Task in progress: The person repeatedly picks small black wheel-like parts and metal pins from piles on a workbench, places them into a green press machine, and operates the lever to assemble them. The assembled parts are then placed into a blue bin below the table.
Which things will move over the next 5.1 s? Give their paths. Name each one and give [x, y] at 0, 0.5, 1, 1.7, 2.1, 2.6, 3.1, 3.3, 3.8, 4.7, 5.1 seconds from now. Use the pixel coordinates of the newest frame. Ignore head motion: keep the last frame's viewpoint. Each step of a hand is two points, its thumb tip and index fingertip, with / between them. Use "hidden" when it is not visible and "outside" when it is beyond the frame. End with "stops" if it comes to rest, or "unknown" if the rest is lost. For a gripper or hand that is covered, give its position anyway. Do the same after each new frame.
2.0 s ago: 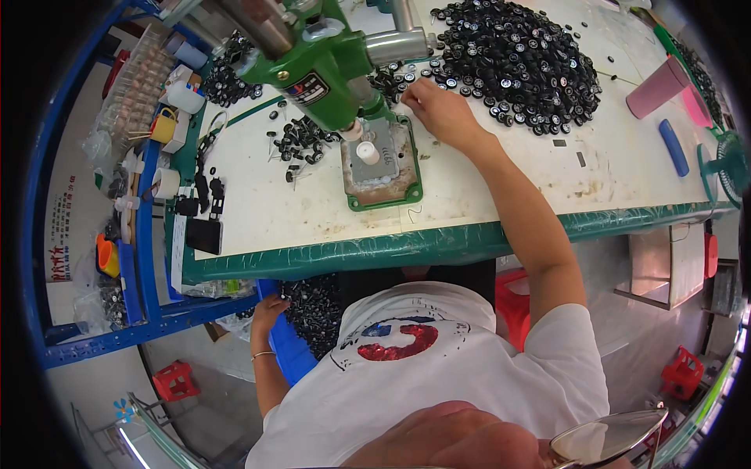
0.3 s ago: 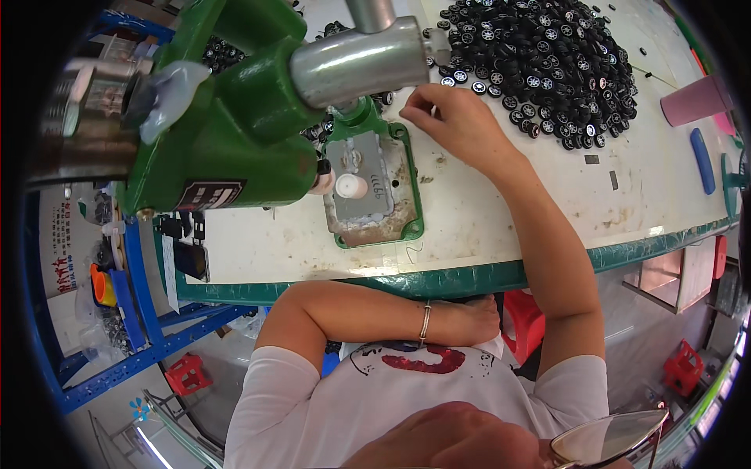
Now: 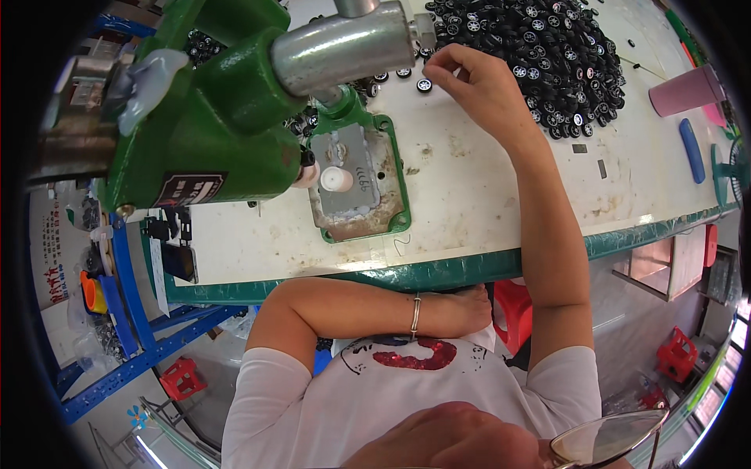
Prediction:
left hand: [463, 321]/[466, 316] [464, 325]/[468, 316] [467, 328]/[472, 317] [466, 329]/[476, 315] [466, 327]/[470, 318] [465, 321]/[470, 313] [465, 322]/[468, 314] [465, 322]/[469, 314] [461, 320]/[466, 313] [452, 314]/[469, 307] [446, 328]/[462, 305]
right hand: [430, 76]/[434, 73] [419, 112]/[415, 104] [393, 128]/[393, 123] [391, 105]/[392, 105] [449, 49]/[432, 53] [468, 45]/[456, 49] [476, 41]/[426, 27] [484, 38]/[425, 22] [483, 35]/[431, 19] [418, 93]/[378, 69] [433, 79]/[404, 43]

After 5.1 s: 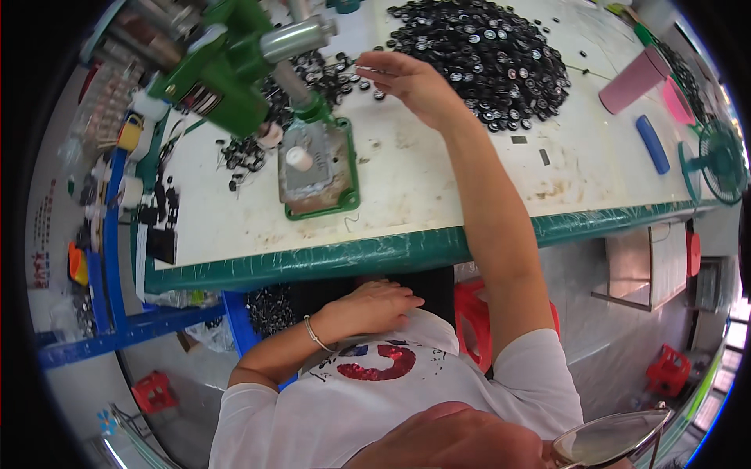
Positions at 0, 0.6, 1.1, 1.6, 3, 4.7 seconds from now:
small black wheel: hidden hidden [365, 87] [320, 129] [297, 153] hidden
black wheel with metal pin: hidden hidden hidden [238, 153] [279, 139] [281, 150]
left hand: [403, 323]/[419, 301] [290, 269]/[297, 250] [271, 156]/[268, 143] [254, 144]/[251, 140] [282, 153]/[280, 145] [306, 148]/[306, 138]
right hand: [384, 88]/[362, 60] [385, 92]/[373, 83] [372, 82]/[365, 79] [322, 123]/[320, 120] [334, 102]/[329, 104] unknown

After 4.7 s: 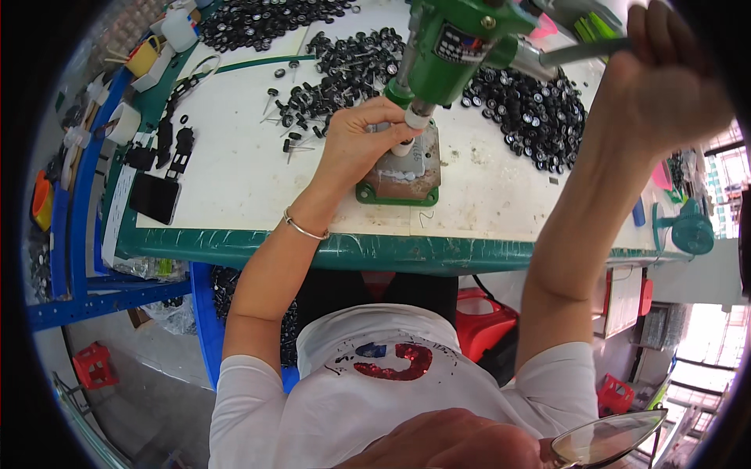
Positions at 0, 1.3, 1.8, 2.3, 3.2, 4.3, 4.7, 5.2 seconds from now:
metal press lever: hidden [550, 4] [550, 4] [550, 4] [561, 23] [563, 19] [546, 10] [550, 2]
black wheel with metal pin: [385, 125] [297, 154] [275, 142] hidden hidden hidden hidden hidden
small black wheel: hidden [456, 95] [441, 104] [407, 132] [411, 138] [411, 134] hidden hidden
black wheel with metal pin: hidden hidden hidden [342, 118] [391, 115] [393, 112] [341, 130] [286, 153]
left hand: [417, 135]/[417, 125] [310, 152]/[300, 150] [297, 142]/[291, 140] [343, 133]/[341, 124] [417, 125]/[417, 119] [421, 125]/[421, 98] [307, 114]/[313, 102] [302, 161]/[304, 149]

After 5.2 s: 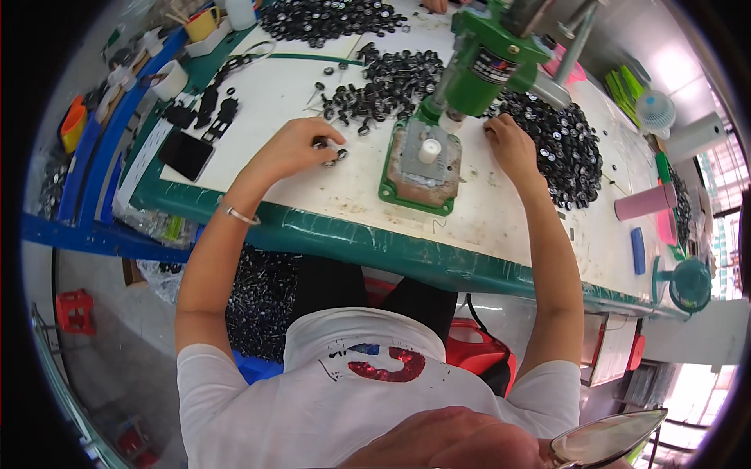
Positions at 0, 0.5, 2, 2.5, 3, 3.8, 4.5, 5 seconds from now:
metal press lever: [577, 45] [577, 45] [583, 70] [583, 76] [581, 87] [572, 53] stops
small black wheel: hidden [445, 134] [433, 147] [433, 147] [433, 147] hidden hidden hidden
black wheel with metal pin: [341, 154] [360, 130] [410, 130] [406, 131] [407, 132] [308, 134] [352, 161] [348, 166]
black wheel with metal pin: [329, 162] [329, 162] [329, 162] [329, 162] [329, 162] [329, 162] [383, 120] [386, 114]
left hand: [332, 153]/[336, 144] [356, 136]/[357, 130] [442, 139]/[442, 133] [440, 138]/[440, 133] [440, 140]/[442, 123] [327, 134]/[330, 130] [388, 133]/[386, 129] [388, 130]/[390, 128]
right hand: [491, 131]/[489, 128] [453, 129]/[445, 123] unknown

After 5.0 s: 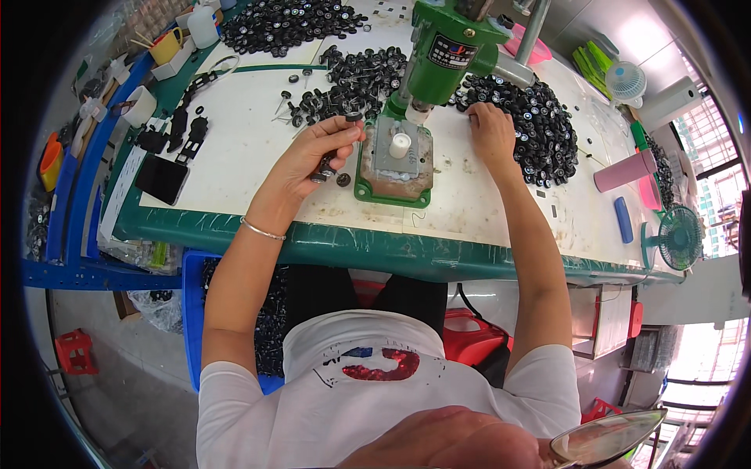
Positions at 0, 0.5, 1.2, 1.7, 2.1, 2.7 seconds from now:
metal press lever: [532, 29] [532, 29] [532, 29] [529, 34] [541, 62] [517, 24]
black wheel with metal pin: [353, 115] [387, 129] [383, 122] [381, 121] [380, 127] [351, 129]
small black wheel: [473, 116] [403, 141] [402, 142] [402, 142] [402, 142] hidden
left hand: [357, 131]/[359, 129] [386, 141]/[381, 136] [414, 131]/[412, 125] [410, 128]/[410, 122] [410, 135]/[408, 130] [359, 111]/[361, 102]
right hand: [473, 116]/[471, 111] [403, 130]/[399, 130] [556, 25]/[537, 23] outside [646, 10]/[626, 35] outside

